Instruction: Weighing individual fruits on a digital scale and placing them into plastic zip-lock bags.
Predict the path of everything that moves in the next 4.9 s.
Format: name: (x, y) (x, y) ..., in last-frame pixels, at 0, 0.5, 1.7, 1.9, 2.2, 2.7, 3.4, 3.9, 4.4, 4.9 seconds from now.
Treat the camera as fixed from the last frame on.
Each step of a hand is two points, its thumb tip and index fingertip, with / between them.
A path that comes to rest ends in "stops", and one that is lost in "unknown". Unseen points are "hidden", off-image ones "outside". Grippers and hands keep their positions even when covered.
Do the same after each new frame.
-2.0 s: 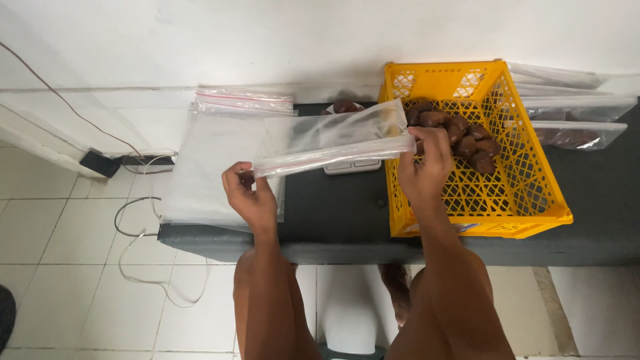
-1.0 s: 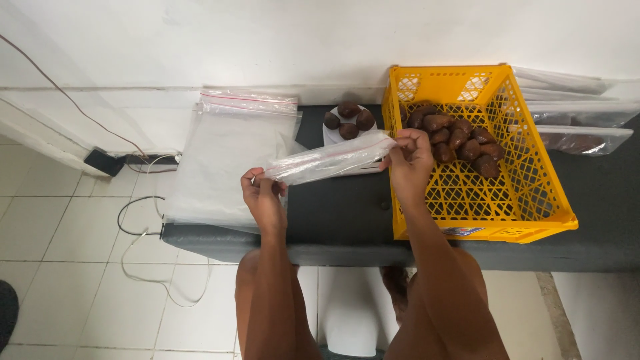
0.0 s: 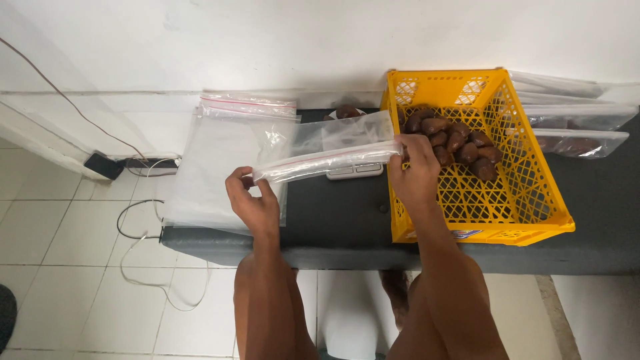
clear zip-lock bag: (328, 152) (325, 152) (324, 164) (323, 157) (326, 159) (348, 144) (334, 166) (331, 159) (325, 162) (317, 172)
left hand: (257, 182)/(250, 170) (260, 180)/(256, 175) (261, 177)/(253, 169) (248, 177)/(243, 177) (262, 179)/(256, 171) (282, 182)/(278, 170) (278, 180)/(272, 189) (280, 175)/(274, 166) (262, 177)/(261, 159) (254, 174)/(252, 165)
right hand: (402, 149)/(398, 136) (392, 150)/(390, 141) (393, 154)/(387, 142) (399, 151)/(396, 151) (387, 153)/(390, 142) (413, 131)/(411, 123) (398, 141)/(398, 148) (386, 151)/(390, 140) (399, 147)/(384, 134) (382, 163)/(382, 156)

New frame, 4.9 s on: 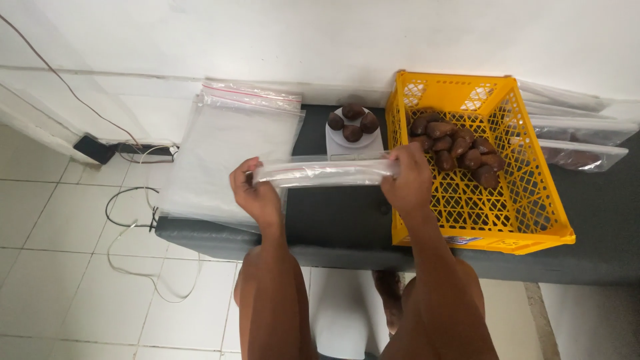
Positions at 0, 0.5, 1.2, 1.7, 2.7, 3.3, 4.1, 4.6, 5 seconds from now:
clear zip-lock bag: (324, 172) (338, 164) (332, 177) (328, 212) (333, 214) (333, 214) (329, 217) (336, 214) (338, 214)
brown snake fruit: (352, 133) (352, 133) (352, 133) (352, 133) (352, 133) (350, 132) (307, 201) (307, 209) (307, 209)
left hand: (258, 170)/(257, 161) (266, 165)/(255, 163) (298, 177)/(303, 164) (312, 204)/(311, 206) (321, 216)/(325, 203) (312, 206)/(310, 192) (286, 209)/(287, 206) (296, 204)/(291, 197) (308, 196)/(304, 192)
right hand: (391, 167)/(391, 160) (416, 157)/(413, 146) (377, 172)/(372, 163) (349, 198)/(348, 192) (346, 203)/(352, 197) (346, 152)/(346, 127) (316, 213)/(309, 198) (338, 178)/(335, 164) (364, 142)/(369, 111)

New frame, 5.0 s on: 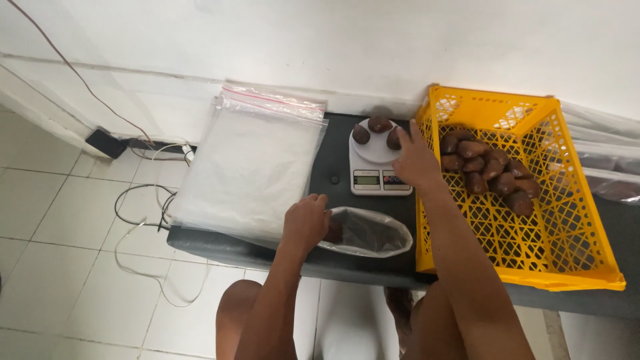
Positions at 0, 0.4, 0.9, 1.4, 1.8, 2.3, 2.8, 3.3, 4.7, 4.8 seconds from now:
brown snake fruit: (396, 138) (393, 149) (397, 153) (358, 229) (361, 239) stops
brown snake fruit: (361, 134) (361, 134) (361, 134) (361, 134) (361, 134) (361, 134) (361, 134) (361, 134) (373, 235) (371, 235)
left hand: (329, 211)/(324, 206) (333, 211)/(330, 204) (338, 206)/(334, 195) (342, 206)/(350, 196) (358, 219)/(360, 214) (373, 244)/(376, 240) (348, 233)/(351, 232) (346, 161)/(354, 150) (359, 246)/(369, 229) (358, 246)/(364, 229)
right hand: (392, 157)/(398, 124) (391, 166)/(389, 138) (392, 152)/(402, 139) (360, 241)/(360, 219) (397, 205)/(397, 193) (395, 235)/(392, 235) (403, 252)/(404, 257) (388, 236)/(384, 230) (398, 214)/(395, 213) (397, 215)/(394, 212)

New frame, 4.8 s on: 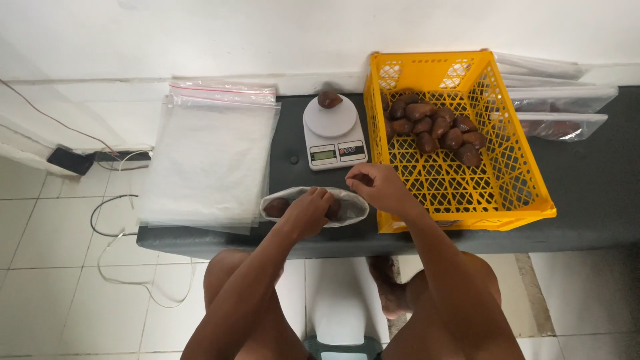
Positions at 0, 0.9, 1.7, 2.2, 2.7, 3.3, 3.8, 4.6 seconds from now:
brown snake fruit: (312, 208) (312, 208) (312, 208) (312, 208) (312, 208) (312, 208) (297, 213) (301, 216)
brown snake fruit: (333, 207) (324, 209) stops
brown snake fruit: (329, 99) (327, 100) (328, 153) (347, 202) (342, 204) stops
left hand: (325, 220)/(329, 203) (303, 192)/(316, 185) (301, 189)/(316, 181) (334, 213)/(336, 209) (325, 221)/(329, 208) (308, 199)/(298, 196) (273, 195)/(264, 190) (273, 207)/(270, 211)
right hand: (348, 182)/(346, 180) (329, 124)/(334, 96) (322, 161)/(324, 145) (348, 214)/(347, 192) (347, 212)/(346, 197) (346, 209)/(349, 194) (347, 201)/(347, 193) (356, 205)/(362, 196)

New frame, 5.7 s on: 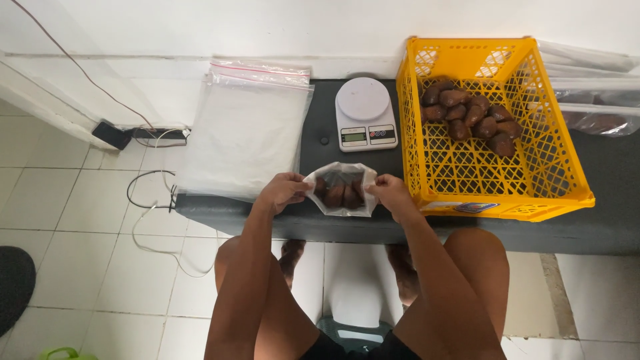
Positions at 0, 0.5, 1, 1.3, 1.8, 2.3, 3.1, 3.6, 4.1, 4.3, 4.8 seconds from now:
clear zip-lock bag: (341, 190) (335, 186) (326, 177) (334, 178) (337, 181) (326, 173) (341, 165) (337, 168) (343, 168) (342, 173) (345, 165)
brown snake fruit: (320, 188) (307, 186) (287, 177) (307, 179) hidden hidden hidden hidden hidden (325, 175) (324, 175)
brown snake fruit: (335, 195) (324, 188) (312, 177) (324, 182) (326, 184) hidden hidden hidden hidden (336, 184) (336, 183)
brown snake fruit: (350, 196) (342, 190) (328, 178) (337, 183) (341, 187) hidden hidden hidden hidden (366, 184) (364, 184)
brown snake fruit: (361, 189) (358, 183) (347, 174) (353, 175) (353, 181) hidden hidden hidden hidden (370, 183) (370, 184)
left hand: (312, 187)/(307, 182) (292, 180)/(293, 175) (270, 174)/(273, 174) (292, 166)/(296, 169) (316, 170)/(308, 164) (260, 159)/(261, 152) (300, 157)/(298, 151) (266, 168)/(265, 163) (281, 159)/(292, 160) (297, 162)/(300, 161) (271, 159)/(273, 152)
right hand: (365, 189)/(372, 184) (381, 176)/(378, 172) (382, 168)/(380, 168) (376, 155)/(373, 161) (362, 173)/(367, 168) (392, 169)/(389, 158) (396, 154)/(393, 152) (407, 158)/(402, 150) (412, 150)/(408, 152) (391, 158)/(391, 157) (425, 153)/(417, 151)

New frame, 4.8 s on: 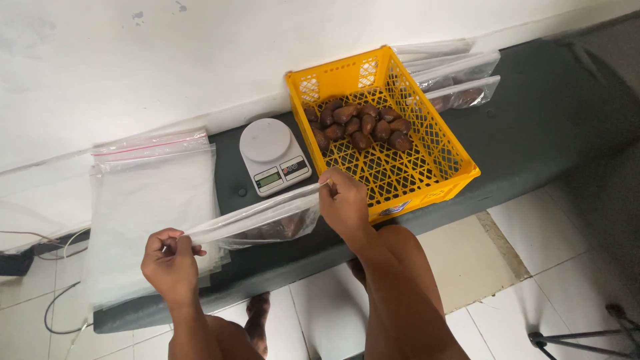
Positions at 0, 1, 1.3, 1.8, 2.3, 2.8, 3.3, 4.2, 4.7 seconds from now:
clear zip-lock bag: (260, 220) (267, 225) (266, 220) (263, 218) (271, 223) (283, 244) (279, 244) (269, 224) (266, 223)
left hand: (182, 241)/(181, 235) (228, 237)/(220, 226) (191, 243)/(189, 231) (198, 238)/(197, 228) (194, 242)/(196, 237) (206, 261)/(212, 255) (233, 258)/(227, 248) (188, 246)/(193, 242) (174, 246)/(178, 232)
right hand: (330, 182)/(321, 184) (308, 209)/(305, 196) (336, 186)/(331, 176) (324, 191)/(320, 188) (340, 185)/(338, 180) (361, 211)/(348, 216) (324, 219)/(328, 211) (343, 189)/(338, 188) (346, 174)/(340, 169)

